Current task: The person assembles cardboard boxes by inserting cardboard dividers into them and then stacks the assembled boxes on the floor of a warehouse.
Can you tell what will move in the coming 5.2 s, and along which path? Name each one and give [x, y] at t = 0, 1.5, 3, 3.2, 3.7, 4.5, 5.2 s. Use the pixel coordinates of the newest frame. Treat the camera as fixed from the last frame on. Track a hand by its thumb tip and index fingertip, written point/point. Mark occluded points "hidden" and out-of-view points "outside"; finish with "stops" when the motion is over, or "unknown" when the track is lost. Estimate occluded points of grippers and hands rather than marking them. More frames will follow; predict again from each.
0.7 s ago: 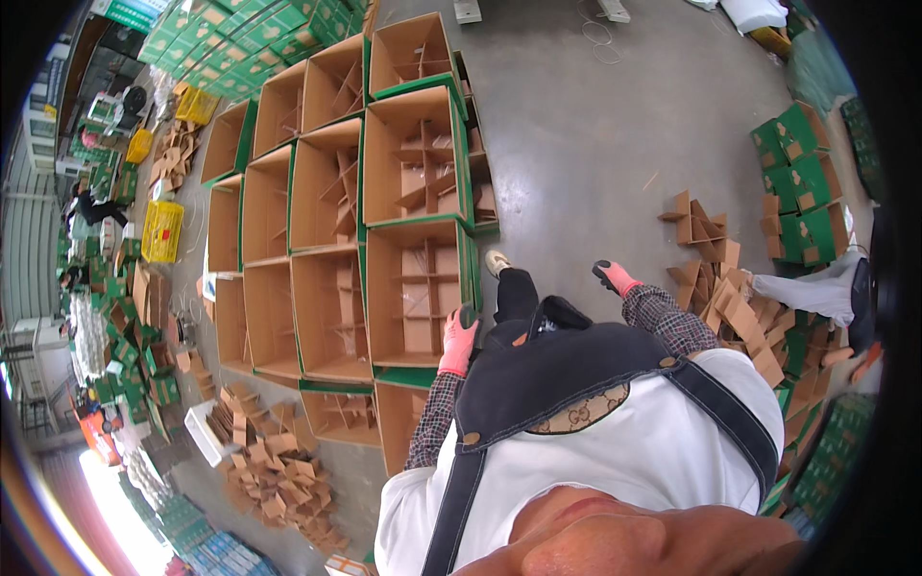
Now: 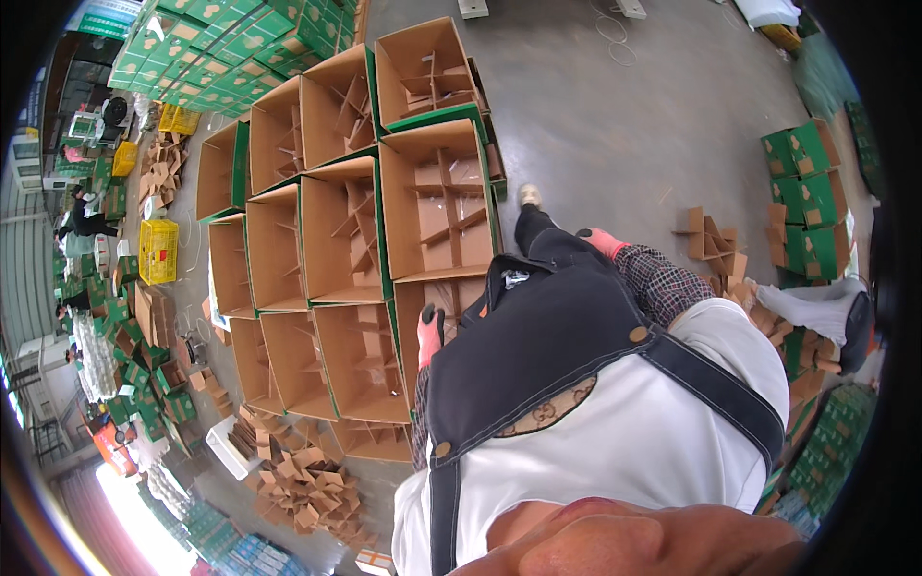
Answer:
left hand: [439, 311]/[432, 304] [480, 145]/[486, 150] [612, 444]/[609, 442] [604, 460]/[602, 456] [535, 522]/[530, 520] [442, 564]/[445, 560] [471, 567]/[473, 561]
right hand: [577, 240]/[579, 243] [575, 43]/[571, 49] [501, 468]/[492, 464] [494, 479]/[482, 474] [474, 489]/[454, 478] [397, 497]/[394, 489] outside/[418, 575]

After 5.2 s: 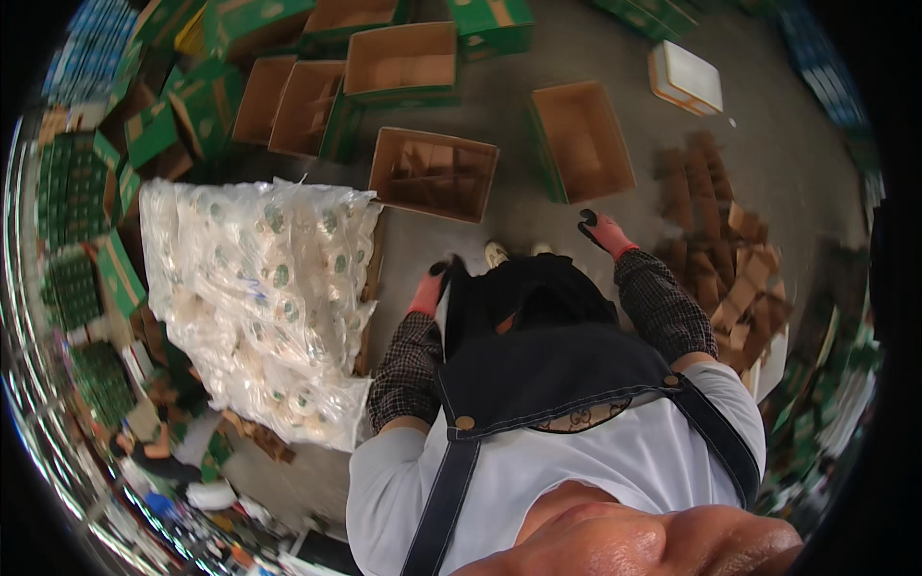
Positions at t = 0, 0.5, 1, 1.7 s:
green cardboard box with divider: [434, 174] [434, 174] [450, 208] [442, 385]
empty green cardboard box: [581, 141] [581, 141] [550, 147] [422, 314]
left hand: [445, 267]/[444, 266] [497, 239]/[479, 254] [493, 265]/[490, 270] [479, 417]/[480, 426]
right hand: [581, 225]/[586, 212] [481, 146]/[476, 127] [541, 141]/[546, 133] [447, 309]/[437, 299]

